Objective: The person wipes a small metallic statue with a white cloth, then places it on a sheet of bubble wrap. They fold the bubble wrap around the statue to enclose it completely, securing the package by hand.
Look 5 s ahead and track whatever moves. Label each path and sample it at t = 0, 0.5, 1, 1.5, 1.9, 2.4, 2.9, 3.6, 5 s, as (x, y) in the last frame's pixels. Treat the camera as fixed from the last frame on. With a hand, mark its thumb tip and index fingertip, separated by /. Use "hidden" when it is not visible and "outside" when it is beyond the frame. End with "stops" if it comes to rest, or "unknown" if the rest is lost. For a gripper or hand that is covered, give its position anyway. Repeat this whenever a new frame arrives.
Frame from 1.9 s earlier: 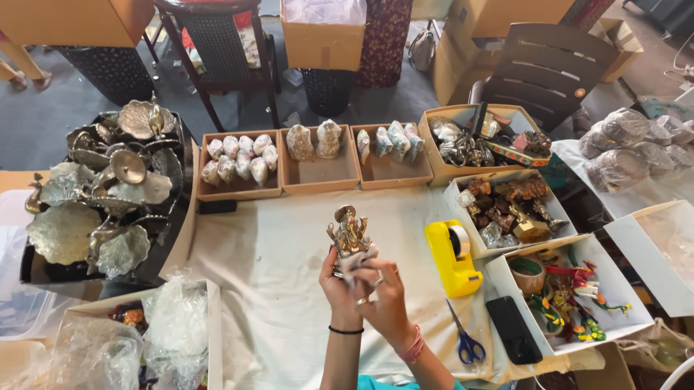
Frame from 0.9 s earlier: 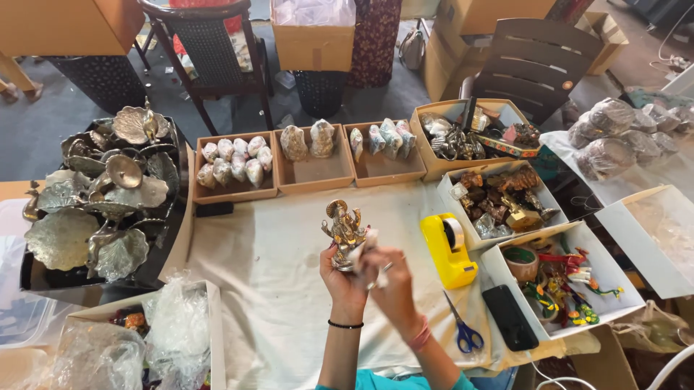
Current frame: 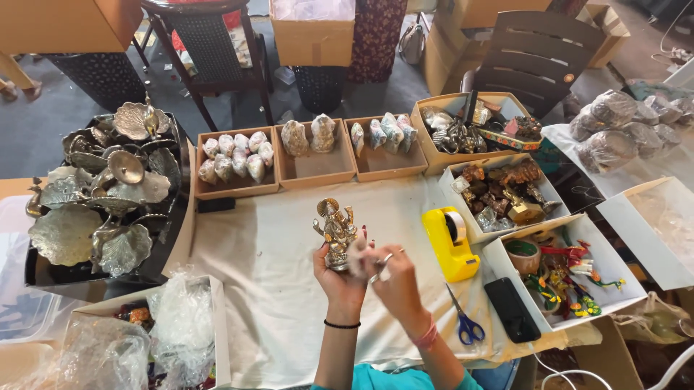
small white cloth: (362, 256) (382, 244) (359, 247) (364, 243) (375, 245) (365, 251) (363, 253) (375, 230) (371, 243)
right hand: (369, 258)/(366, 250) (395, 245)/(390, 239) (368, 263)/(364, 254) (370, 260)/(363, 248) (382, 252)/(385, 245) (371, 265)/(363, 253) (370, 265)/(362, 257) (374, 260)/(369, 248) (377, 250)/(376, 243)

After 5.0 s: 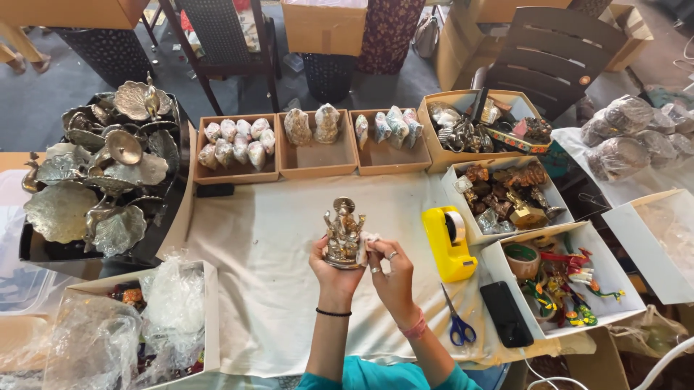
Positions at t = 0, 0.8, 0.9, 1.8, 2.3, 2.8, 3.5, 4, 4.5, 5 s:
small metallic statue: (345, 233) (349, 236) (348, 236) (343, 236) (345, 238) (355, 238) (352, 238) (352, 234) (362, 225) (361, 229)
small white cloth: (369, 242) (373, 235) (368, 235) (355, 228) (354, 226) (365, 225) (371, 231) (374, 232) (351, 237) (334, 247)
left hand: (325, 239)/(343, 223) (333, 241)/(338, 229) (332, 241)/(336, 230) (332, 241)/(342, 228) (330, 241)/(341, 235) (336, 241)/(347, 235) (332, 240)/(342, 234) (332, 239)/(342, 233) (333, 241)/(352, 230) (331, 241)/(343, 248)
right hand: (374, 249)/(374, 242) (365, 238)/(373, 231) (367, 245)/(368, 235) (359, 262)/(352, 231) (353, 263)/(351, 231) (371, 255)/(361, 241) (375, 245)/(378, 232) (381, 246)/(379, 234) (357, 262)/(348, 254) (342, 271)/(334, 263)

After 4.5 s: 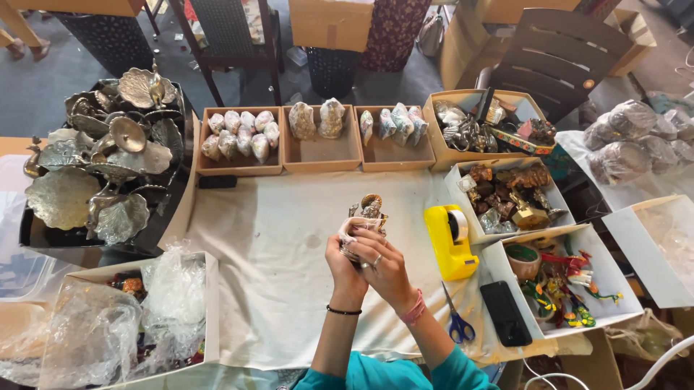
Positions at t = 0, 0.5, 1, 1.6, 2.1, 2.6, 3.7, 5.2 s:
small metallic statue: (367, 218) (365, 222) (366, 221) (338, 224) (340, 223) (352, 223) (338, 230) (347, 224)
small white cloth: (357, 229) (340, 238) (343, 241) (364, 246) (369, 241) (350, 251) (379, 227) (374, 220)
left hand: (338, 232)/(357, 222) (334, 233)/(346, 240) (334, 234)/(347, 234) (322, 232)/(337, 219) (324, 232)/(341, 217) (336, 233)/(359, 221) (306, 228)/(331, 213) (318, 219)/(352, 214)
right hand: (361, 254)/(354, 245) (347, 262)/(339, 254) (353, 265)/(346, 257) (363, 255)/(363, 251) (371, 253)/(371, 248) (363, 257)/(362, 255) (379, 242)/(387, 239) (373, 244)/(368, 231)

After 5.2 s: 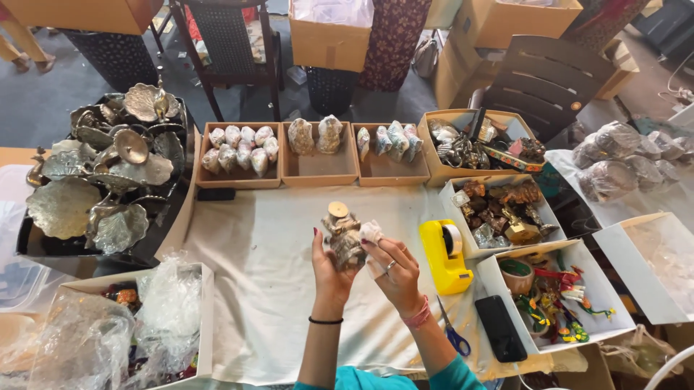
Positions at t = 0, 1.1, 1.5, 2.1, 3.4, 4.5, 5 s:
small metallic statue: (344, 236) (339, 242) (344, 229) (329, 228) (359, 231) (335, 234) (337, 240)
small white cloth: (371, 232) (352, 213) (362, 213) (350, 246) (368, 266) (347, 242) (348, 267)
left hand: (316, 231)/(349, 226) (328, 237)/(337, 227) (329, 237)/(341, 226) (315, 237)/(325, 225) (333, 235)/(359, 236) (327, 230)/(338, 231) (319, 231)/(334, 232)
right hand: (369, 256)/(365, 243) (335, 270)/(343, 225) (332, 265)/(358, 219) (339, 288)/(336, 262) (381, 259)/(375, 255) (365, 271)/(352, 251) (360, 272)/(351, 260)

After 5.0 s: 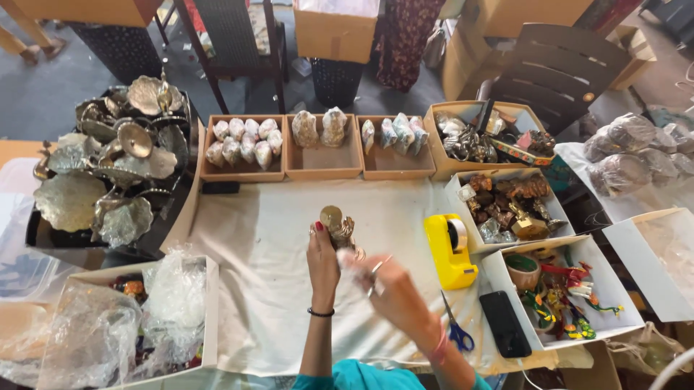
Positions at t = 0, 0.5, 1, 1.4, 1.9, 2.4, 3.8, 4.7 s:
small metallic statue: (339, 233) (346, 244) (346, 242) (338, 237) (330, 231) (347, 248) (352, 236) (338, 226)
small white cloth: (350, 261) (378, 222) (362, 225) (363, 242) (348, 244) (349, 238) (371, 238) (349, 246)
left hand: (321, 224)/(337, 225) (320, 227)/(348, 223) (330, 225)/(352, 220) (318, 222)/(340, 220) (319, 225)/(335, 219) (332, 230)/(350, 230) (337, 228)/(353, 222) (323, 225)/(341, 222)
right hand: (363, 266)/(353, 254) (378, 248)/(372, 226) (369, 240)/(363, 228) (374, 245)/(368, 237) (377, 250)/(373, 243) (355, 254)/(350, 249) (371, 246)/(371, 231) (366, 267)/(357, 252)

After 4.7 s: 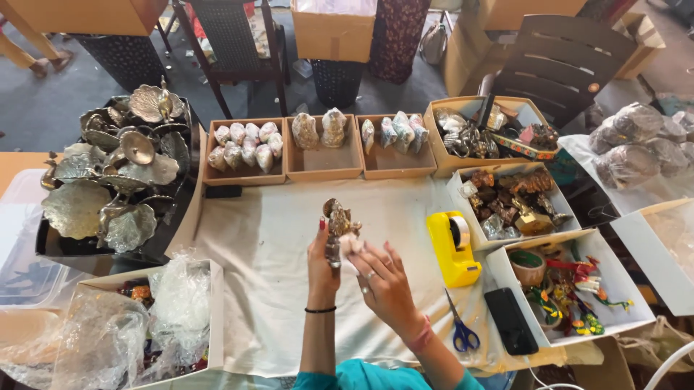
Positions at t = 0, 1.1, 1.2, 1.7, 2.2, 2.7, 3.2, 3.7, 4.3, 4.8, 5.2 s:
small metallic statue: (339, 227) (357, 241) (356, 244) (351, 243) (335, 228) (341, 226) (338, 237) stops
small white cloth: (349, 247) (375, 226) (380, 235) (355, 210) (379, 242) (414, 245) stops
clear bubble wrap sheet: (102, 338) (102, 338) (102, 338) (102, 338) (102, 338) (102, 338) (102, 338) (102, 338) (56, 328) (319, 266) (339, 288)
left hand: (324, 227)/(342, 223) (337, 230)/(356, 228) (337, 228)/(359, 225) (337, 228)/(352, 226) (327, 227)/(335, 224) (354, 236)/(326, 212) (357, 271)/(324, 245) (268, 309)/(260, 292) (42, 332)/(34, 351) (354, 314)/(351, 297) (332, 289)/(314, 275)
right hand: (366, 268)/(357, 253) (384, 235)/(377, 227) (385, 238)/(379, 232) (372, 230)/(364, 215) (388, 254)/(382, 243) (415, 262)/(419, 247) (401, 289)/(411, 272) (401, 290)/(408, 272) (401, 297)/(408, 278) (355, 276)/(352, 267) (370, 288)/(367, 287)

